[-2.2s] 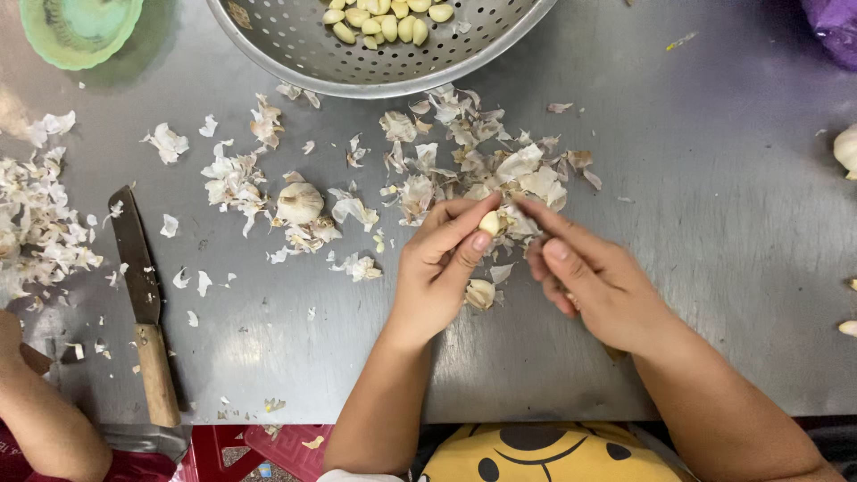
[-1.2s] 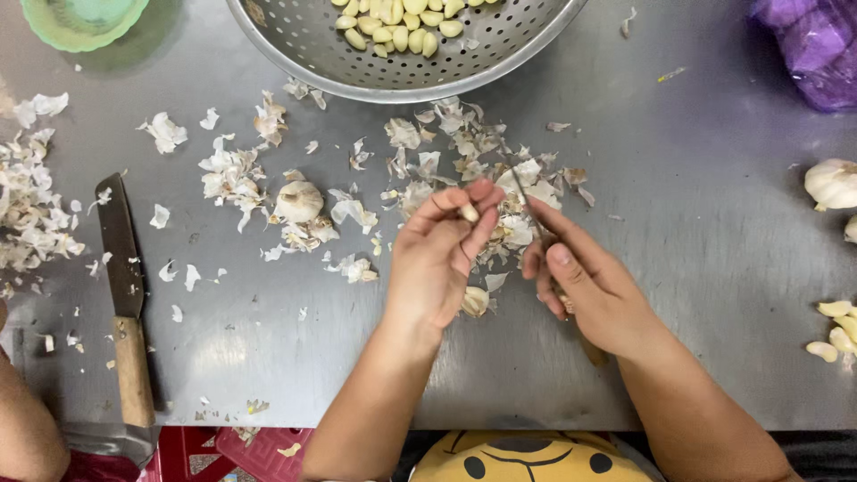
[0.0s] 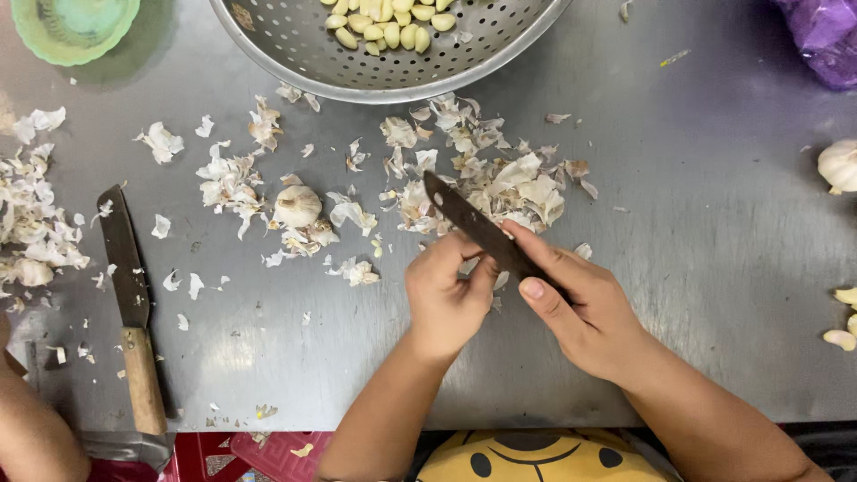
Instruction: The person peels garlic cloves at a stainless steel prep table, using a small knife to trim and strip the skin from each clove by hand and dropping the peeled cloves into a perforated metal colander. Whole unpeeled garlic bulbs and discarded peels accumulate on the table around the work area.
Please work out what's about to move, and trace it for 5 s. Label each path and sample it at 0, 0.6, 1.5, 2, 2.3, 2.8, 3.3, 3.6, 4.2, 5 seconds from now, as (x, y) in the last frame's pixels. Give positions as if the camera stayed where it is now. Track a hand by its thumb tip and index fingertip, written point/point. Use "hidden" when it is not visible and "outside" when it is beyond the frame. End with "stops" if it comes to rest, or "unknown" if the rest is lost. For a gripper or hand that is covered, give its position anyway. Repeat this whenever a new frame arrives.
wooden-handled knife with narrow dark blade: (516, 260) (526, 250) (518, 255) (529, 257) (546, 255) (559, 249) (512, 258) (510, 259) (540, 235) (520, 260)
pale garlic clove: (506, 234) (494, 226) (489, 235) (492, 229) (482, 227) (490, 234) (485, 232) (482, 231) (476, 229) (490, 232)
left hand: (492, 251)/(490, 238) (493, 243)/(484, 204) (486, 237)/(490, 210) (491, 244)/(491, 210) (488, 244)/(480, 207) (490, 247)/(486, 222) (484, 246)/(487, 225) (482, 246)/(484, 224) (470, 239)/(478, 212) (490, 248)/(490, 214)
right hand: (525, 284)/(513, 224) (543, 264)/(511, 221) (527, 272)/(508, 218) (550, 262)/(510, 228) (549, 272)/(519, 214) (556, 246)/(537, 196) (521, 280)/(507, 220) (523, 279)/(503, 225) (558, 259)/(528, 207) (540, 276)/(504, 229)

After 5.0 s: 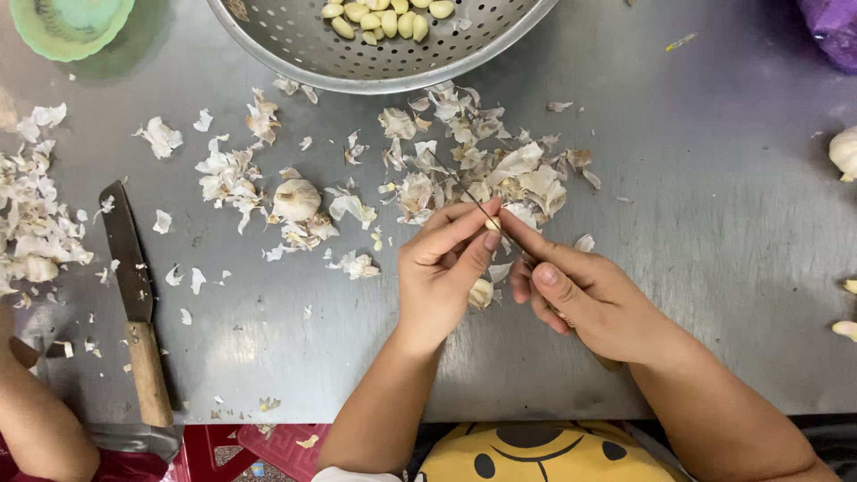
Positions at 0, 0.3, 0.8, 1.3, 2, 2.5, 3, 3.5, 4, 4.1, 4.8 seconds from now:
wooden-handled knife with narrow dark blade: (522, 252) (529, 254) (555, 234) (530, 252) (573, 211) (579, 205) (596, 186) (557, 221) (523, 276) (523, 283) (536, 231)
pale garlic clove: (491, 224) (494, 227) (485, 223) (495, 233) (432, 130) hidden hidden hidden hidden hidden hidden
partial garlic bulb: (479, 292) (479, 292) (479, 292) (479, 292) (479, 292) (510, 266) (544, 238) (510, 221) (496, 234) (496, 239) (512, 225)
left hand: (492, 240)/(491, 206) (489, 242)/(491, 210) (476, 234)/(474, 206) (492, 247)/(481, 229) (425, 137)/(427, 125) (486, 314)/(485, 285) (533, 261)/(535, 211) (496, 236)/(502, 197) (487, 266)/(481, 217) (486, 273)/(480, 220) (479, 247)/(486, 210)
right hand: (542, 268)/(506, 221) (555, 265)/(508, 224) (571, 260)/(534, 195) (553, 266)/(511, 222) (597, 210)/(552, 172) (600, 198)/(575, 148) (559, 248)/(548, 186) (526, 267)/(544, 182) (529, 299)/(518, 210) (528, 304)/(513, 217) (556, 257)/(529, 209)

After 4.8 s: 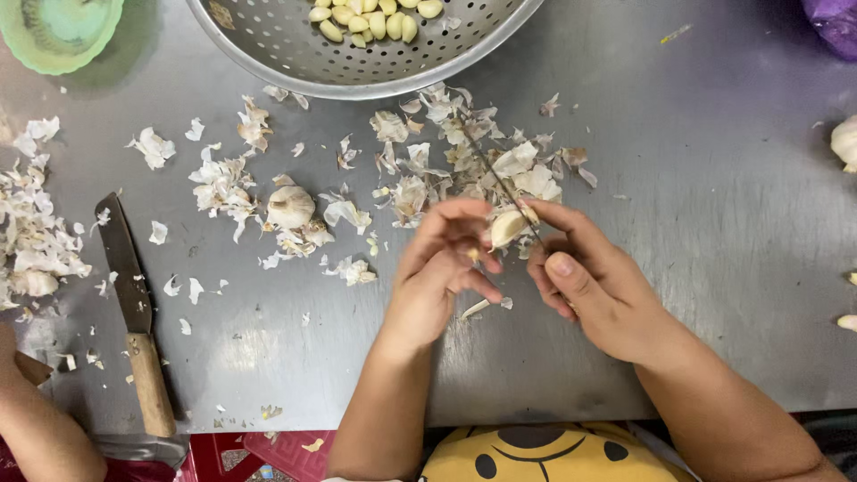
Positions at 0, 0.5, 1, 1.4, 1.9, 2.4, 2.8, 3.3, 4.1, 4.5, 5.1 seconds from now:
wooden-handled knife with narrow dark blade: (533, 230) (518, 260) (544, 234) (548, 226) (526, 238) (531, 242) (569, 244) (566, 201) (529, 243) (525, 237) (517, 243)
partial garlic bulb: (508, 228) (497, 234) (537, 254) (489, 230) (479, 261) (482, 230) (468, 259) hidden hidden hidden hidden
left hand: (476, 249)/(483, 211) (493, 244)/(487, 222) (532, 271)/(530, 257) (470, 227)/(502, 210) (468, 242)/(506, 209) (459, 217)/(475, 183) (471, 215)/(478, 209) (495, 261)/(496, 253) (485, 234)/(492, 227) (500, 240)/(491, 213) (484, 228)/(481, 212)
right hand: (554, 257)/(526, 208) (522, 277)/(505, 224) (554, 247)/(523, 233) (560, 228)/(529, 188) (537, 254)/(524, 187) (498, 282)/(525, 195) (526, 250)/(525, 196) (574, 214)/(557, 159) (553, 259)/(513, 215) (540, 255)/(511, 211) (529, 261)/(503, 210)

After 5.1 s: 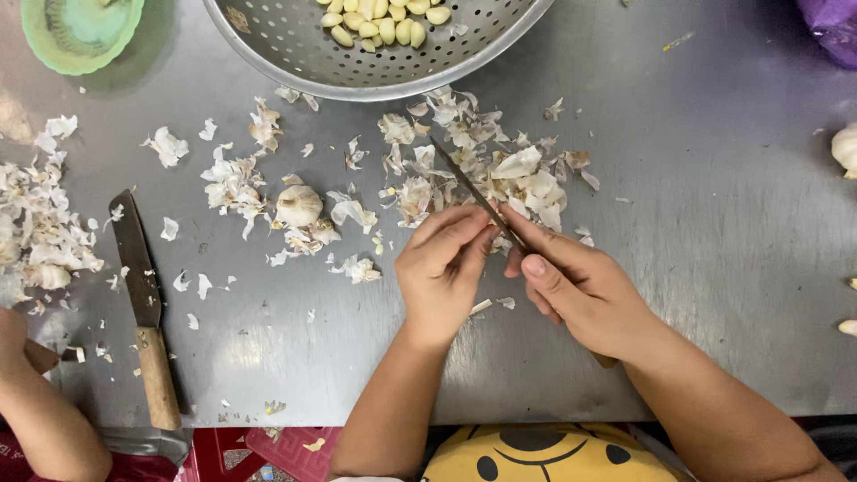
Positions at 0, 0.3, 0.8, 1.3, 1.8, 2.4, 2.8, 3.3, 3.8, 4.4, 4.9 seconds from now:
wooden-handled knife with narrow dark blade: (520, 245) (530, 245) (531, 245) (513, 255) (522, 247) (555, 239) (520, 253) (529, 248) (543, 232) (521, 250) (536, 249)
right hand: (532, 263)/(506, 213) (551, 250)/(513, 220) (550, 261)/(515, 218) (517, 273)/(500, 212) (532, 262)/(505, 215) (559, 238)/(535, 189) (531, 272)/(502, 219) (539, 263)/(508, 215) (554, 242)/(520, 205) (533, 263)/(503, 217) (546, 261)/(514, 212)

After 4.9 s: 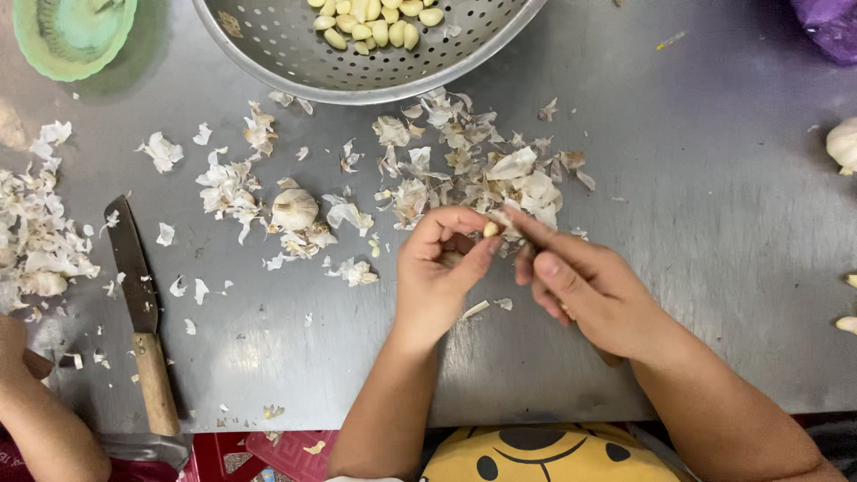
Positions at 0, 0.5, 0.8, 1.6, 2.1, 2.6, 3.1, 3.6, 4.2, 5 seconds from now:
wooden-handled knife with narrow dark blade: (533, 249) (530, 255) (531, 249) (549, 236) (517, 261) (511, 272) (547, 227) (558, 222) (559, 229) (571, 255)
partial garlic bulb: hidden hidden hidden hidden hidden hidden (448, 263) (384, 106) (497, 239) (479, 214)
slender garlic clove: (491, 229) (493, 236) (484, 229) (468, 222) (485, 237) (473, 223) (462, 209) hidden hidden hidden
left hand: (491, 241)/(484, 222) (494, 246)/(483, 230) (492, 240)/(481, 218) (475, 236)/(470, 210) (492, 247)/(479, 231) (489, 263)/(481, 241) (467, 221)/(465, 205) (383, 108)/(350, 43) (506, 250)/(508, 223) (470, 223)/(487, 218)
right hand: (543, 261)/(510, 212) (544, 261)/(507, 224) (548, 260)/(509, 217) (561, 239)/(531, 194) (531, 277)/(500, 225) (524, 291)/(490, 234) (564, 239)/(530, 197) (569, 227)/(546, 170) (537, 276)/(523, 204) (519, 266)/(520, 230)

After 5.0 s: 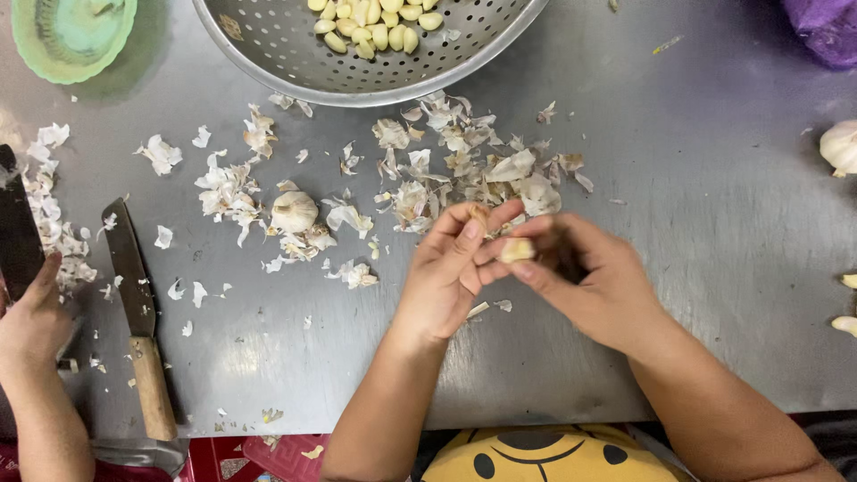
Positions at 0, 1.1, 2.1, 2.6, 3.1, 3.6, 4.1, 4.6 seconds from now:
wooden-handled knife with narrow dark blade: (569, 257) (548, 227) (542, 238) (524, 254) (526, 248) (621, 177) (594, 201) (517, 257)
partial garlic bulb: (478, 217) hidden hidden (443, 244) (455, 240) (455, 246) (455, 253) (456, 260)
small garlic clove: (517, 249) (450, 210) (469, 220) (489, 231) (502, 241) (557, 254) (537, 242) (490, 239)
left hand: (469, 226)/(486, 220) (444, 222)/(451, 197) (460, 232)/(466, 204) (476, 241)/(477, 228) (486, 234)/(488, 210) (537, 262)/(554, 232) (540, 256)/(535, 237) (491, 242)/(473, 239)
right hand: (518, 268)/(518, 232) (566, 233)/(525, 194) (564, 235)/(514, 209) (540, 265)/(503, 224) (544, 247)/(504, 215) (642, 189)/(634, 122) (608, 204)/(571, 168) (535, 274)/(496, 229)

